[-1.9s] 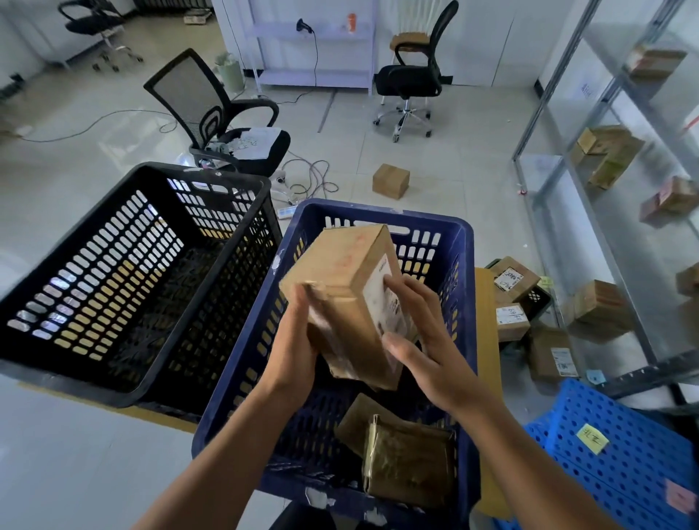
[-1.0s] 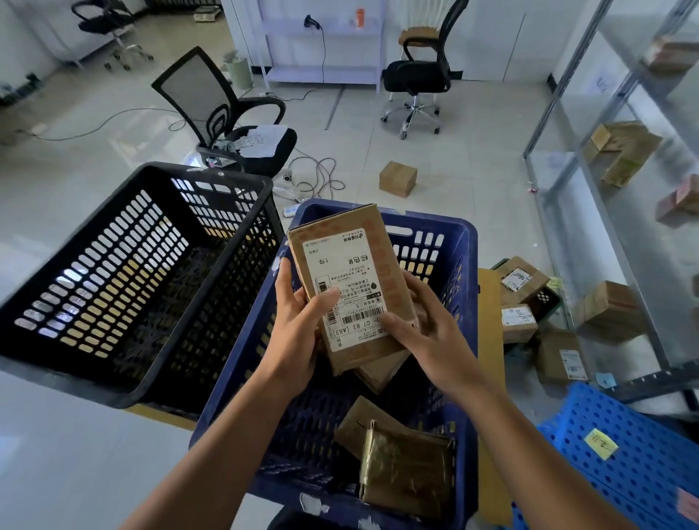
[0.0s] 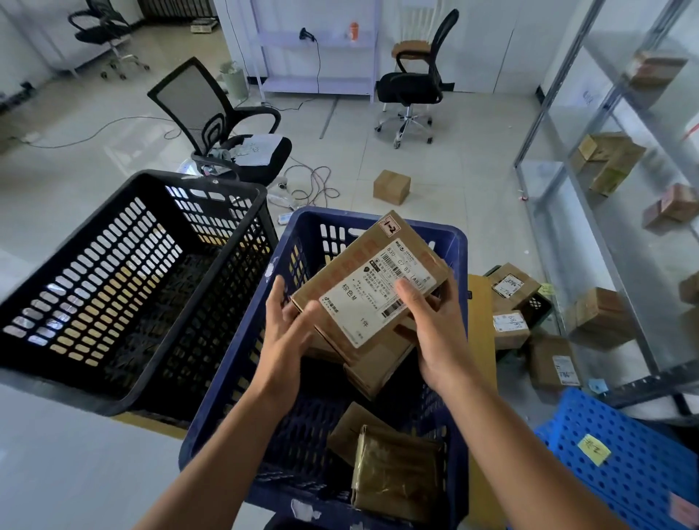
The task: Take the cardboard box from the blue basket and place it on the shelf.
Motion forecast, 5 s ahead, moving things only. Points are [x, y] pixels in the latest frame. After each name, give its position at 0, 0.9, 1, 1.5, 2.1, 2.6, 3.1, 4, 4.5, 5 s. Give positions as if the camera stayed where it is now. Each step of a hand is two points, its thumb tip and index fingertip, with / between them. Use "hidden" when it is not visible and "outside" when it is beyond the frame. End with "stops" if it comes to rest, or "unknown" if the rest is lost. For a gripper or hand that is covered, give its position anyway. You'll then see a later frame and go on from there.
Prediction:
cardboard box with white label and 1-2 sticker: [371, 286] [365, 279] [371, 281] outside hidden hidden hidden hidden hidden hidden
left hand: [322, 303]/[288, 272] [342, 288]/[342, 247] [328, 279]/[350, 253] [380, 457]/[419, 398] unknown
right hand: [394, 283]/[420, 260] [377, 316]/[418, 268] [388, 323]/[434, 281] outside unknown

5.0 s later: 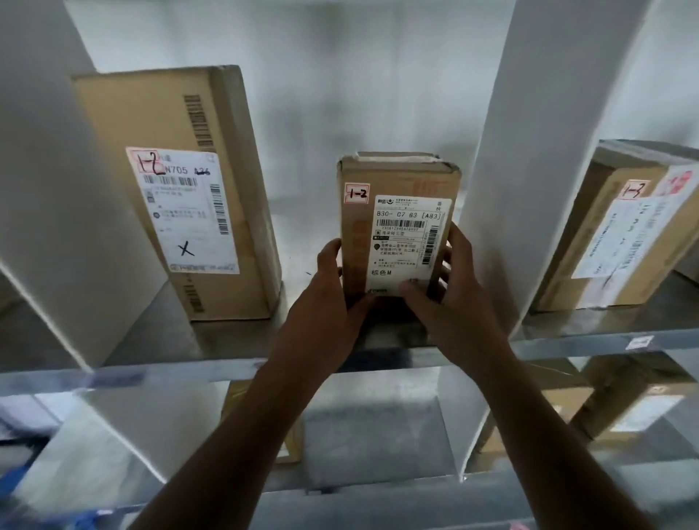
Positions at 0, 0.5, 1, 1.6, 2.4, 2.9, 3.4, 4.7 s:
cardboard box with white label and 1-2 sticker: [396, 229] [393, 247] stops
left hand: [375, 297]/[343, 236] [371, 387]/[323, 330] outside unknown
right hand: [401, 283]/[436, 220] [413, 343]/[437, 279] outside/[341, 446] unknown

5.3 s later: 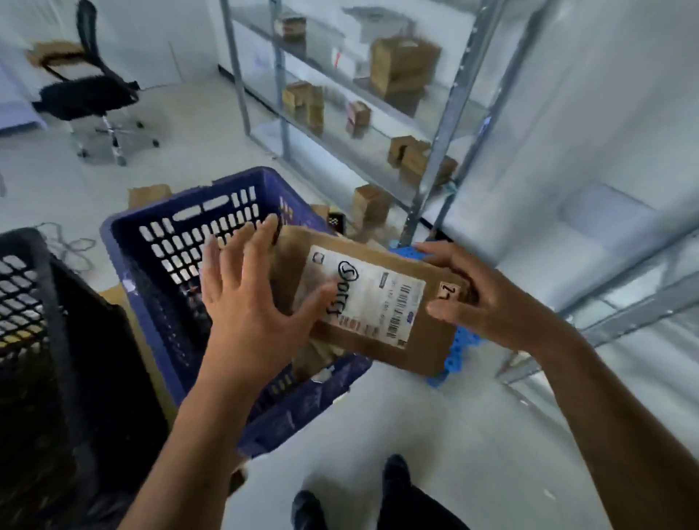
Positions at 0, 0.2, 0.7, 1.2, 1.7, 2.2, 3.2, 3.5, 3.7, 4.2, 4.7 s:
cardboard box with label marked 0555: [366, 301] [464, 380] outside outside outside outside outside outside outside outside hidden
left hand: [330, 288]/[281, 221] [461, 376]/[448, 301] outside outside outside outside outside outside outside [630, 339]/[597, 309] [431, 376]/[383, 346]
right hand: [427, 303]/[415, 247] [553, 379]/[522, 311] outside outside outside outside outside outside outside [646, 348]/[633, 319] [459, 363]/[426, 316]

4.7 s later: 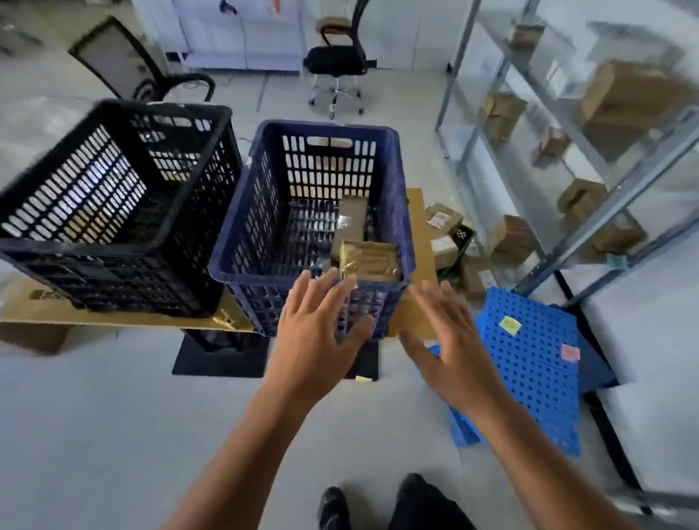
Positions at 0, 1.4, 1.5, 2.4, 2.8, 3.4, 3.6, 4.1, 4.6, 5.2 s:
cardboard box with green-striped label marked 77: [351, 224] [340, 205] [334, 201] [312, 132] [310, 144] [307, 115] [306, 116] [310, 122] [340, 164] outside
left hand: [369, 316]/[352, 273] [352, 228]/[342, 206] [339, 214]/[330, 192] [300, 134]/[275, 120] [294, 146]/[297, 120] [288, 142]/[285, 144] [293, 131]/[280, 132] [305, 137]/[292, 114] [309, 158]/[329, 152] [506, 505]/[550, 438]
right hand: [403, 327]/[412, 283] [367, 199]/[378, 174] [360, 193]/[369, 169] [329, 156]/[339, 122] [332, 160]/[320, 123] [309, 136]/[340, 103] [318, 127]/[336, 102] [317, 132]/[346, 104] [345, 189]/[400, 168] outside

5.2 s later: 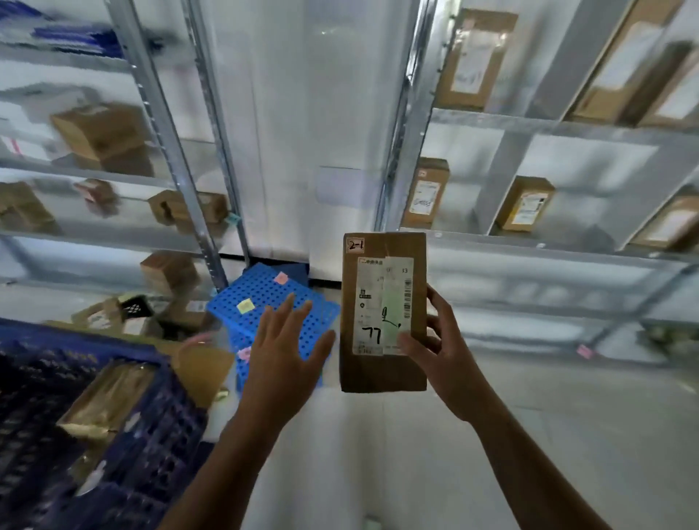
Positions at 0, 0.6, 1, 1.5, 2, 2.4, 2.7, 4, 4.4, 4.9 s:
cardboard box with green-striped label marked 77: [383, 311] [523, 295] [500, 244] [476, 216] [470, 197] [467, 191] stops
left hand: [331, 331]/[307, 296] [490, 302]/[465, 272] [474, 238]/[457, 217] [469, 201]/[455, 191] [472, 189]/[467, 180] [469, 187]/[463, 180] [467, 188]/[459, 184] [452, 171]/[443, 161] [450, 172]/[440, 161] [449, 177]/[443, 160]
right hand: [397, 335]/[420, 286] [548, 307]/[571, 274] [511, 245]/[529, 222] [484, 214]/[498, 199] [482, 194]/[492, 167] [479, 191]/[491, 169] [485, 181]/[483, 180] [480, 170]/[492, 164] stops

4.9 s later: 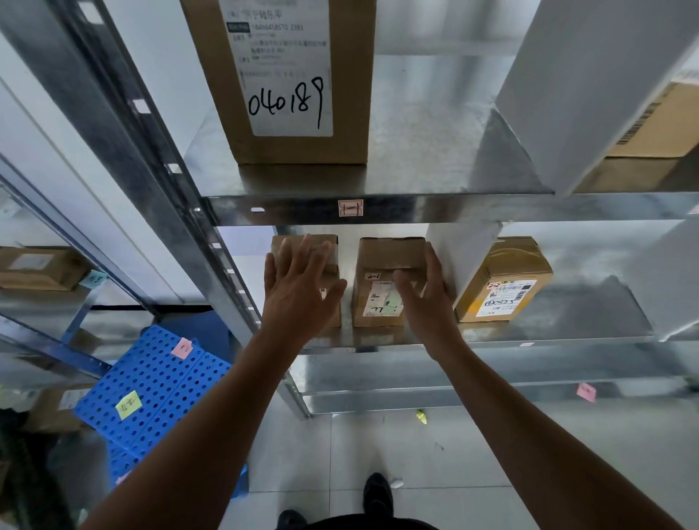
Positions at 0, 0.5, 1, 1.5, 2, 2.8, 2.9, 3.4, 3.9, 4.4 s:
left hand: [341, 286]/[329, 246] [345, 375]/[323, 326] outside outside unknown
right hand: [397, 269]/[426, 242] [366, 374]/[380, 329] outside/[300, 455] outside unknown

